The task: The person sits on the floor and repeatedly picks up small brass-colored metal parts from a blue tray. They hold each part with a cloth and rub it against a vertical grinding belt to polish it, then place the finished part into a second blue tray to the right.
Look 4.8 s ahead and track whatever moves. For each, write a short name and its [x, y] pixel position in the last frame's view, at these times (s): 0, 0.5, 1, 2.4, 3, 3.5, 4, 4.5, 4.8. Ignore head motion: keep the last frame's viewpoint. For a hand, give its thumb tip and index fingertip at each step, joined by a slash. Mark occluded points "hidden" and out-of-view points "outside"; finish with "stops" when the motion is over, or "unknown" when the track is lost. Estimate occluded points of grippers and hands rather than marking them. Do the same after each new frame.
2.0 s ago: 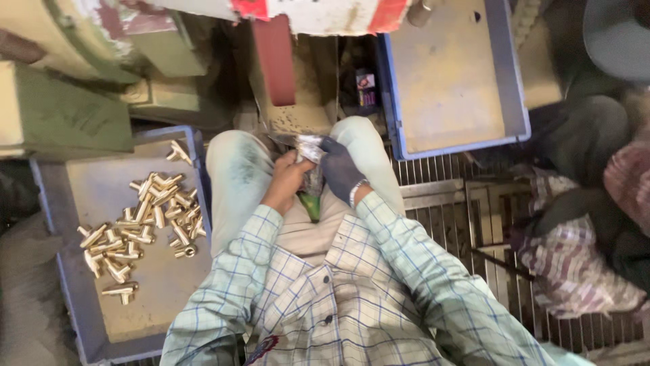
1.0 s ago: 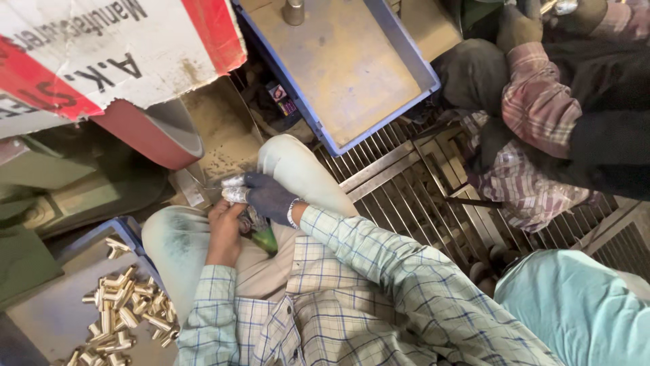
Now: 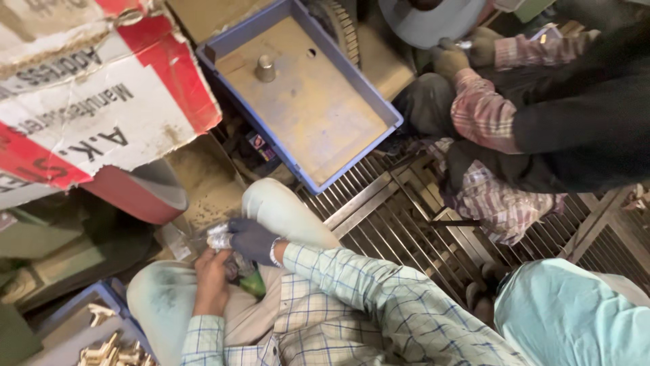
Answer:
right hand: [217, 240]/[217, 235] [220, 236]/[218, 245] [213, 243]/[219, 253] [224, 245]/[225, 254] [228, 245]/[229, 254] [224, 240]/[224, 250] [220, 241]/[217, 250] [222, 245]/[220, 254] [226, 247]/[221, 255]

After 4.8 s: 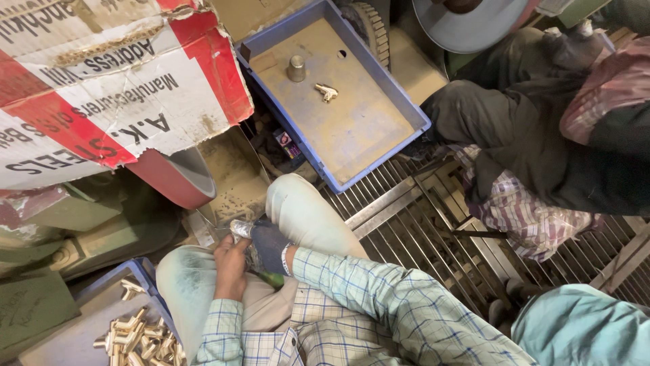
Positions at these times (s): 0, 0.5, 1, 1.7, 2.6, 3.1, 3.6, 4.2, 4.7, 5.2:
crumpled multicolored cloth: [253, 257] [254, 246] [250, 247] [258, 245] [245, 247] [222, 276] [206, 294] [239, 280] [232, 237] [229, 235]
brass T-shaped fitting: [326, 93] [326, 93] [326, 93] [322, 56] [349, 129] [243, 301] [216, 299] [176, 291] [188, 221] [195, 224]
left hand: [248, 235]/[250, 228] [249, 235]/[250, 228] [249, 237]/[251, 231] [256, 238]/[256, 234] [238, 235]/[243, 229] [189, 270]/[213, 256] [175, 293]/[190, 271] [219, 261]/[227, 252] [216, 219]/[221, 218] [213, 216]/[219, 216]
right hand: [253, 235]/[247, 242] [256, 216]/[251, 207] [308, 135]/[312, 126] [322, 91]/[322, 80] [348, 160]/[349, 123] [297, 238]/[271, 228] [270, 250]/[248, 240] [236, 256]/[216, 234] [231, 212]/[222, 198] [244, 200]/[240, 196]

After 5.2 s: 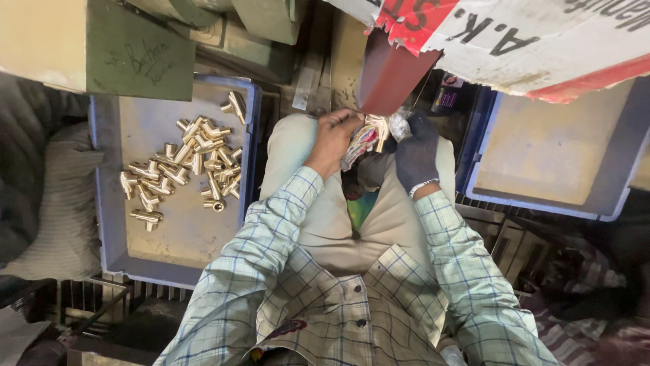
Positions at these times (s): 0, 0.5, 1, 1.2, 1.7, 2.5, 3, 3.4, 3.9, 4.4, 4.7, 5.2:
crumpled multicolored cloth: [360, 145] [359, 151] [366, 180] [363, 153] [361, 147] [360, 145] [362, 223] [339, 215] [303, 175] [235, 177] [288, 132] [297, 125]
brass T-shaped fitting: [377, 128] [383, 124] [391, 161] [384, 129] [380, 122] [377, 120] [404, 216] [418, 236] [289, 185] hidden hidden hidden
left hand: [361, 117]/[365, 121] [362, 122]/[367, 127] [364, 152]/[371, 153] [363, 126]/[368, 131] [363, 119]/[367, 124] [360, 116]/[365, 121] [369, 214]/[368, 198] [323, 190]/[345, 188] [279, 178]/[289, 166] [221, 172]/[226, 160] [276, 125]/[285, 117] [281, 117]/[291, 105]
right hand: [400, 128]/[398, 120] [397, 120]/[390, 127] [404, 175]/[409, 149] [394, 143]/[400, 120] [388, 129]/[393, 119] [393, 132]/[388, 128] [397, 244]/[419, 184] [403, 231]/[413, 214] [336, 235]/[347, 192] [370, 190]/[358, 177] [372, 192]/[365, 186] [358, 189]/[352, 175]

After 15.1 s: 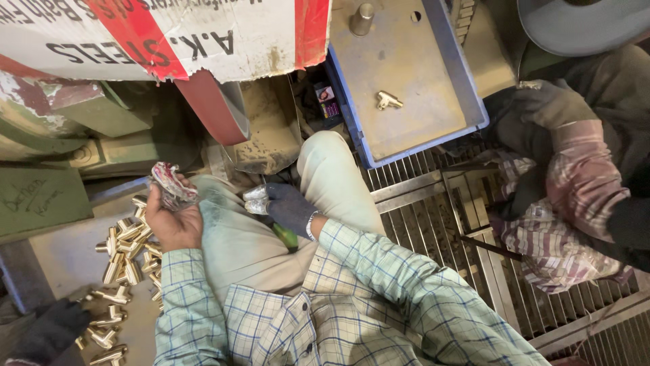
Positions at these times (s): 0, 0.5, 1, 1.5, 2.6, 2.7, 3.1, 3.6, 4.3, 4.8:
crumpled multicolored cloth: [174, 184] [178, 184] [176, 184] [176, 187] [167, 186] [166, 185] [167, 182] [165, 186] [159, 203] [248, 228]
brass T-shaped fitting: [388, 101] [388, 101] [388, 101] [388, 101] [386, 78] [386, 77] [378, 93] [377, 112] [327, 228] [198, 330]
left hand: [152, 185]/[162, 170] [155, 184]/[166, 169] [152, 185]/[164, 171] [153, 186]/[163, 172] [143, 185]/[152, 171] [142, 185]/[153, 171] [144, 182]/[153, 170] [142, 186]/[150, 172] [130, 205]/[148, 187] [228, 217]/[244, 207]
right hand: [253, 206]/[246, 199] [253, 207]/[247, 199] [255, 206]/[246, 198] [252, 208]/[245, 200] [374, 105]/[384, 85] [375, 106]/[382, 93] [378, 117]/[378, 104] [366, 129]/[374, 121] [356, 175]/[326, 171] [270, 218]/[262, 184]

